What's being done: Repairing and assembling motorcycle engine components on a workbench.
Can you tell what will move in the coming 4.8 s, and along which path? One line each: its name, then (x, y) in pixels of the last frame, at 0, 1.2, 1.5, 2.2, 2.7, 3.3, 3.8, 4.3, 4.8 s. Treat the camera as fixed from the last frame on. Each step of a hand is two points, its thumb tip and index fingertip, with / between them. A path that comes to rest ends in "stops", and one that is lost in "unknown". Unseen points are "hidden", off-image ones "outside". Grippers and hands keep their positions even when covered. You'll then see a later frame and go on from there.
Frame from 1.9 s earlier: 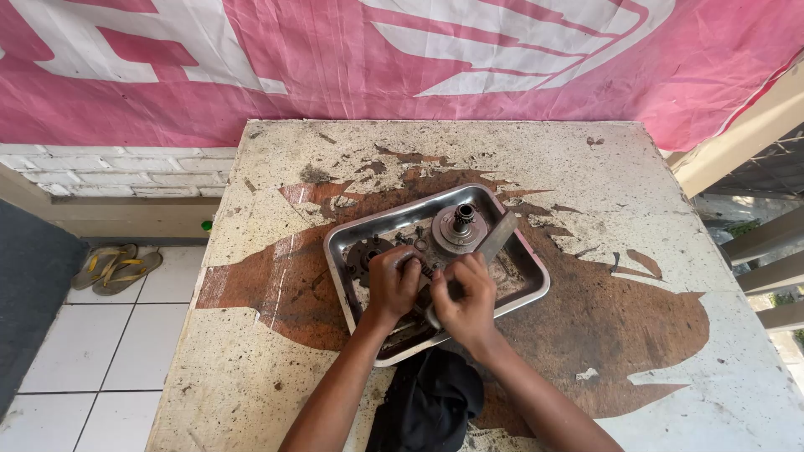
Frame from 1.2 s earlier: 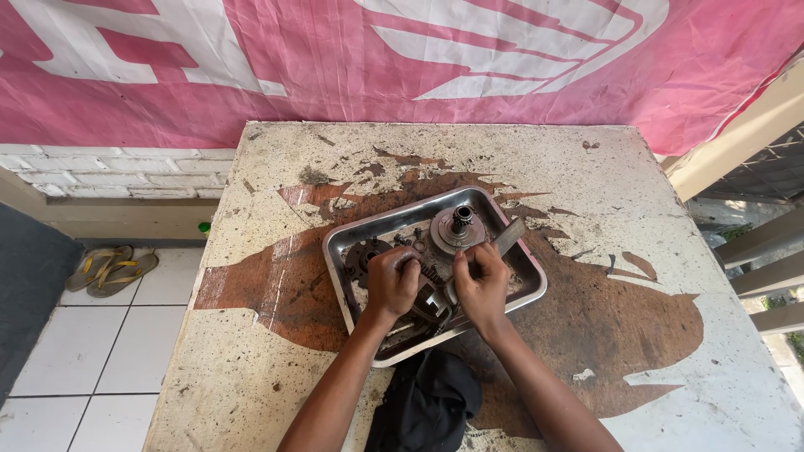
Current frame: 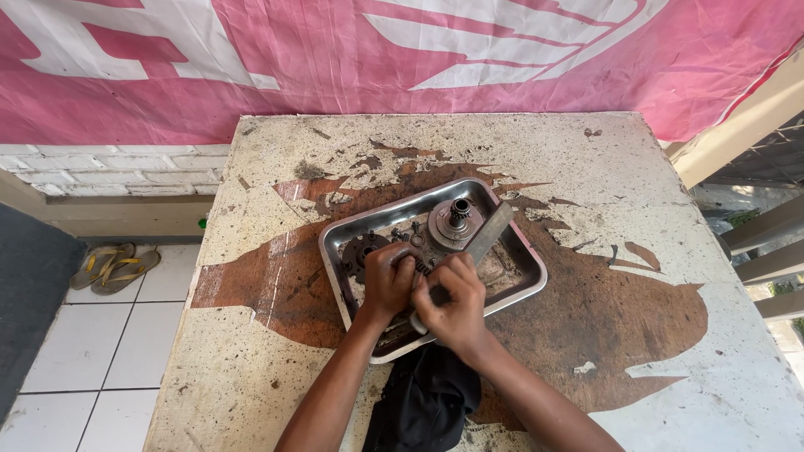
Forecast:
flat metal file: (467, 261) (463, 259) (483, 248) (477, 250) (462, 263) (480, 255) (481, 246) (469, 255) (458, 264)
right hand: (419, 278)/(428, 292) (413, 288)/(421, 297) (448, 254)/(455, 266) (440, 259)/(445, 272) (405, 293)/(415, 302) (436, 263)/(439, 279) (450, 249)/(449, 266) (431, 267)/(431, 282) (401, 291)/(411, 302)

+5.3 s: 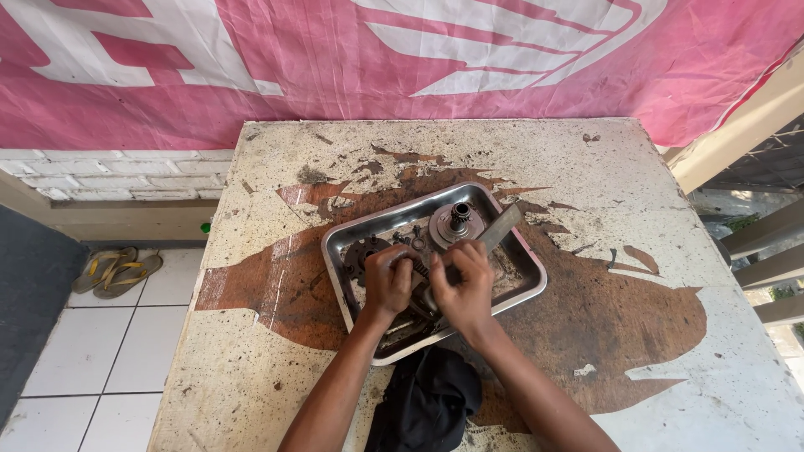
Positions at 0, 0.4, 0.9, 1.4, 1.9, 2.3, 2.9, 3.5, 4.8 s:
flat metal file: (477, 252) (470, 256) (464, 266) (473, 260) (477, 258) (474, 258) (488, 254) (483, 253) (478, 260)
left hand: (408, 254)/(422, 262) (406, 254)/(419, 263) (404, 254)/(418, 261) (406, 254)/(419, 259) (408, 250)/(421, 259) (436, 260)/(434, 262) (404, 243)/(414, 274) (387, 239)/(408, 257) (400, 246)/(411, 263)
right hand: (435, 256)/(436, 271) (429, 265)/(430, 278) (407, 289)/(422, 304) (430, 275)/(434, 285) (446, 260)/(451, 276) (445, 260)/(448, 277) (465, 248)/(467, 268) (449, 246)/(454, 270) (449, 259)/(444, 280)

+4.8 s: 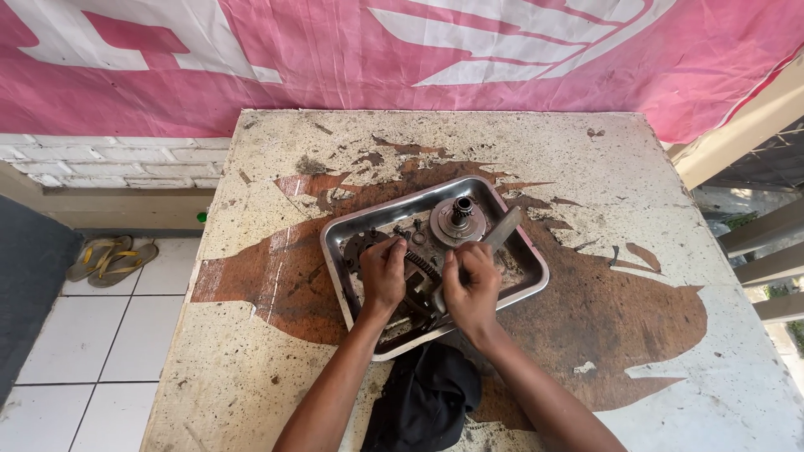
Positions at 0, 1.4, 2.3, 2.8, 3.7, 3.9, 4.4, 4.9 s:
left hand: (400, 240)/(410, 257) (401, 250)/(425, 258) (434, 260)/(433, 263) (432, 285)/(434, 260) (427, 283)/(432, 258) (430, 294)/(426, 264) (433, 275)/(422, 266) (378, 231)/(423, 256)
right hand: (449, 253)/(444, 275) (437, 261)/(438, 283) (458, 246)/(461, 274) (454, 246)/(456, 275) (450, 247)/(453, 277) (450, 249)/(453, 278) (449, 249)/(451, 277) (431, 268)/(432, 293)

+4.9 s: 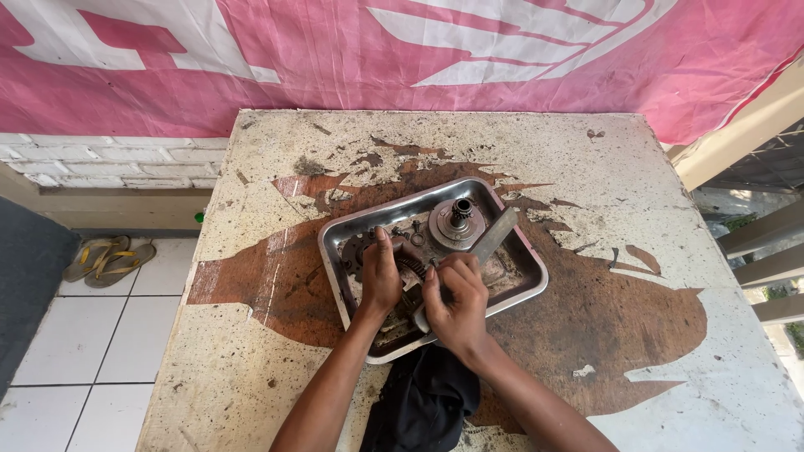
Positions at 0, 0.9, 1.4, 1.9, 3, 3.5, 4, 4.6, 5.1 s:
flat metal file: (470, 264) (489, 255) (490, 250) (485, 251) (484, 249) (472, 257) (458, 254) (457, 257) (466, 259)
left hand: (376, 231)/(421, 256) (381, 239)/(415, 263) (381, 237)/(407, 268) (384, 237)/(412, 261) (384, 235)/(407, 262) (382, 233)/(410, 255) (391, 232)/(416, 261) (390, 233)/(414, 261) (388, 230)/(406, 267)
right hand: (429, 269)/(430, 294) (451, 253)/(450, 276) (459, 247)/(461, 272) (455, 246)/(458, 272) (446, 253)/(451, 271) (437, 268)/(438, 284) (402, 275)/(412, 292) (409, 272)/(418, 291) (424, 270)/(427, 286)

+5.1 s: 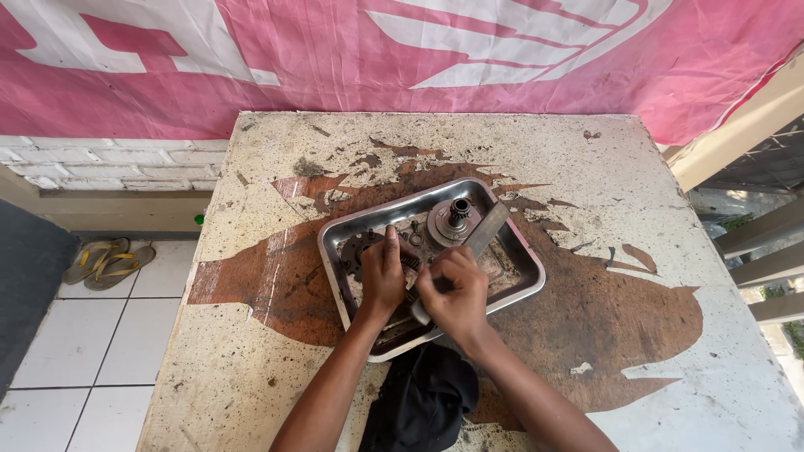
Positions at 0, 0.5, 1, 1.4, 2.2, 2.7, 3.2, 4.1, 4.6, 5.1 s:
flat metal file: (464, 257) (476, 236) (485, 233) (468, 239) (482, 249) (483, 248) (484, 247) (481, 253) (486, 257) (471, 253)
right hand: (423, 268)/(426, 284) (441, 238)/(447, 258) (450, 237)/(454, 255) (431, 249)/(442, 265) (445, 251)/(450, 268) (449, 251)/(450, 266) (454, 246)/(458, 263) (438, 315)/(466, 295) (439, 323)/(463, 303) (422, 256)/(431, 277)

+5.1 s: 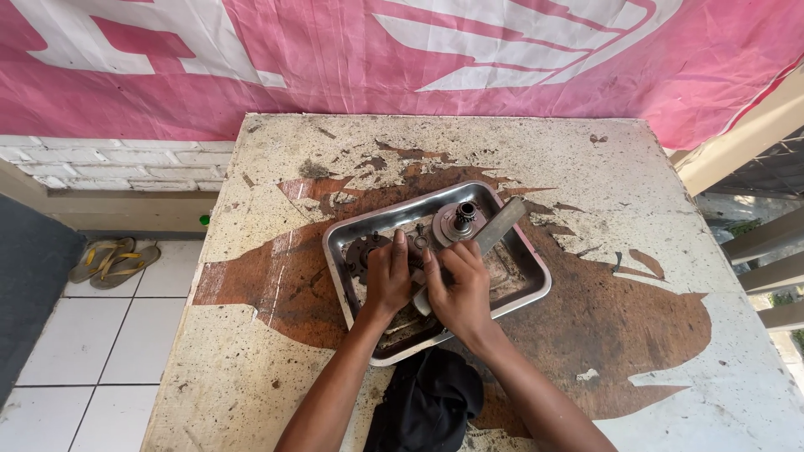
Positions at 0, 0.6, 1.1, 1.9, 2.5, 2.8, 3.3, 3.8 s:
flat metal file: (472, 252) (481, 242) (487, 239) (463, 250) (525, 246) (528, 266) (532, 275) (544, 284)
right hand: (423, 255)/(433, 276) (443, 240)/(450, 261) (453, 237)/(455, 257) (418, 264)/(425, 281) (486, 232)/(485, 251) (482, 255)/(486, 265) (484, 286)/(489, 288) (712, 447)/(619, 370)

